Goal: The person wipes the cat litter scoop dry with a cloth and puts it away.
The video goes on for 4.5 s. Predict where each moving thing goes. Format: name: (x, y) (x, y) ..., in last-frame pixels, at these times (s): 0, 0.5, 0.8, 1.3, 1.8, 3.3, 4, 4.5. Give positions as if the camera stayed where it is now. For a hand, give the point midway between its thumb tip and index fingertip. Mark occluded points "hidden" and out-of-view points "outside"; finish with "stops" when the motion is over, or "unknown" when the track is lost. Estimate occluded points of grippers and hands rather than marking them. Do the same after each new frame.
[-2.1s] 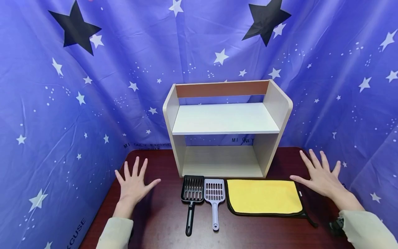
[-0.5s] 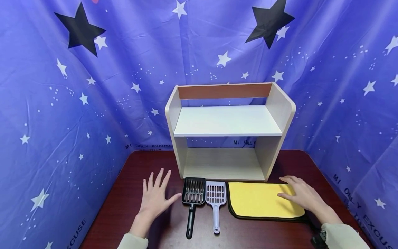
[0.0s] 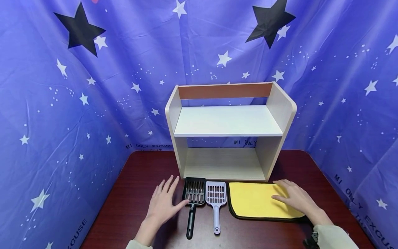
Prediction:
lavender litter scoop: (216, 202) (216, 202) (216, 202) (216, 202) (216, 202) (215, 200) (213, 194) (210, 183)
yellow cloth with black edging: (266, 201) (266, 201) (266, 201) (266, 201) (266, 200) (260, 194) (254, 189) (251, 192)
left hand: (186, 189) (193, 195) (198, 199) (210, 210) (216, 219) (215, 221) (210, 213) (203, 202)
right hand: (277, 190) (270, 189) (268, 188) (268, 188) (267, 188) (269, 183) (267, 179) (259, 180)

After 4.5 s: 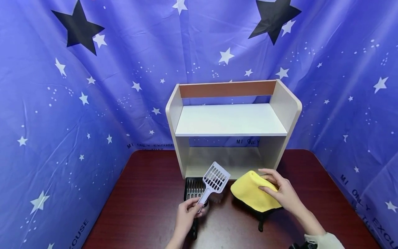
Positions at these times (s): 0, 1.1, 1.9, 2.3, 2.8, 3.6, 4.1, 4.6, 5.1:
lavender litter scoop: (212, 184) (223, 193) (224, 196) (224, 195) (225, 193) (220, 188) (220, 190) (222, 192) (224, 194)
yellow cloth with black edging: (254, 193) (243, 200) (240, 201) (239, 201) (242, 198) (241, 194) (239, 194) (239, 197) (240, 198)
left hand: (205, 203) (211, 205) (215, 209) (215, 209) (214, 207) (205, 201) (209, 202) (212, 203) (214, 204)
right hand: (262, 181) (244, 188) (242, 187) (245, 186) (250, 183) (249, 183) (245, 180) stops

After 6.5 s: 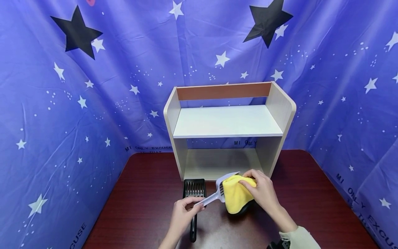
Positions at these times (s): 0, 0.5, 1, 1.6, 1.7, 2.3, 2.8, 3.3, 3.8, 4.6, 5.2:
yellow cloth with black edging: (238, 194) (235, 197) (237, 197) (241, 195) (242, 195) (242, 192) (235, 195) (236, 198) (238, 198) (242, 194) (249, 189)
left hand: (207, 203) (209, 205) (209, 205) (207, 205) (206, 205) (204, 204) (208, 204) (209, 205) (208, 205) (204, 205) (195, 201)
right hand: (245, 181) (241, 182) (244, 182) (249, 181) (250, 181) (250, 181) (243, 183) (243, 183) (246, 182) (250, 181) (259, 176)

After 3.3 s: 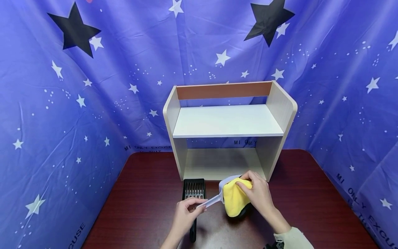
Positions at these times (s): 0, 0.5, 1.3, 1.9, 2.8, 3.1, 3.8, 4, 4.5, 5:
lavender litter scoop: (221, 194) (220, 194) (219, 193) (215, 191) (220, 201) (222, 203) (220, 204) (219, 203) (216, 199) (211, 194)
yellow cloth with black edging: (236, 198) (238, 198) (242, 194) (249, 189) (237, 188) (228, 189) (227, 195) (229, 194) (239, 196) (242, 197)
left hand: (209, 205) (208, 205) (204, 205) (194, 201) (195, 202) (197, 202) (196, 200) (195, 199) (191, 196) (187, 194)
right hand: (243, 183) (246, 182) (251, 181) (260, 176) (244, 179) (236, 183) (233, 191) (235, 191) (241, 191) (246, 190)

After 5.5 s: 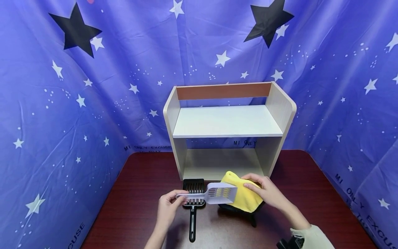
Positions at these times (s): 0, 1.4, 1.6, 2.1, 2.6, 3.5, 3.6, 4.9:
lavender litter scoop: (212, 194) (216, 198) (214, 196) (210, 192) (215, 196) (221, 202) (219, 201) (211, 193)
yellow cloth with black edging: (241, 193) (234, 192) (237, 193) (240, 195) (239, 192) (229, 191) (229, 191) (240, 195)
left hand: (189, 195) (193, 195) (190, 194) (186, 192) (192, 195) (197, 197) (197, 196) (189, 192)
right hand: (246, 184) (238, 187) (240, 187) (243, 188) (241, 185) (233, 188) (233, 188) (243, 188)

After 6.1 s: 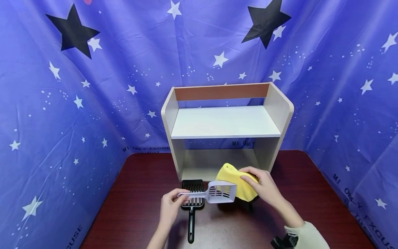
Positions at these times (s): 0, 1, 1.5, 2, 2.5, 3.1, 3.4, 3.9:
yellow cloth with black edging: (238, 183) (224, 185) (231, 186) (236, 191) (237, 188) (225, 187) (226, 188) (235, 192)
right hand: (243, 175) (229, 186) (236, 185) (240, 186) (240, 183) (233, 185) (234, 188) (238, 187)

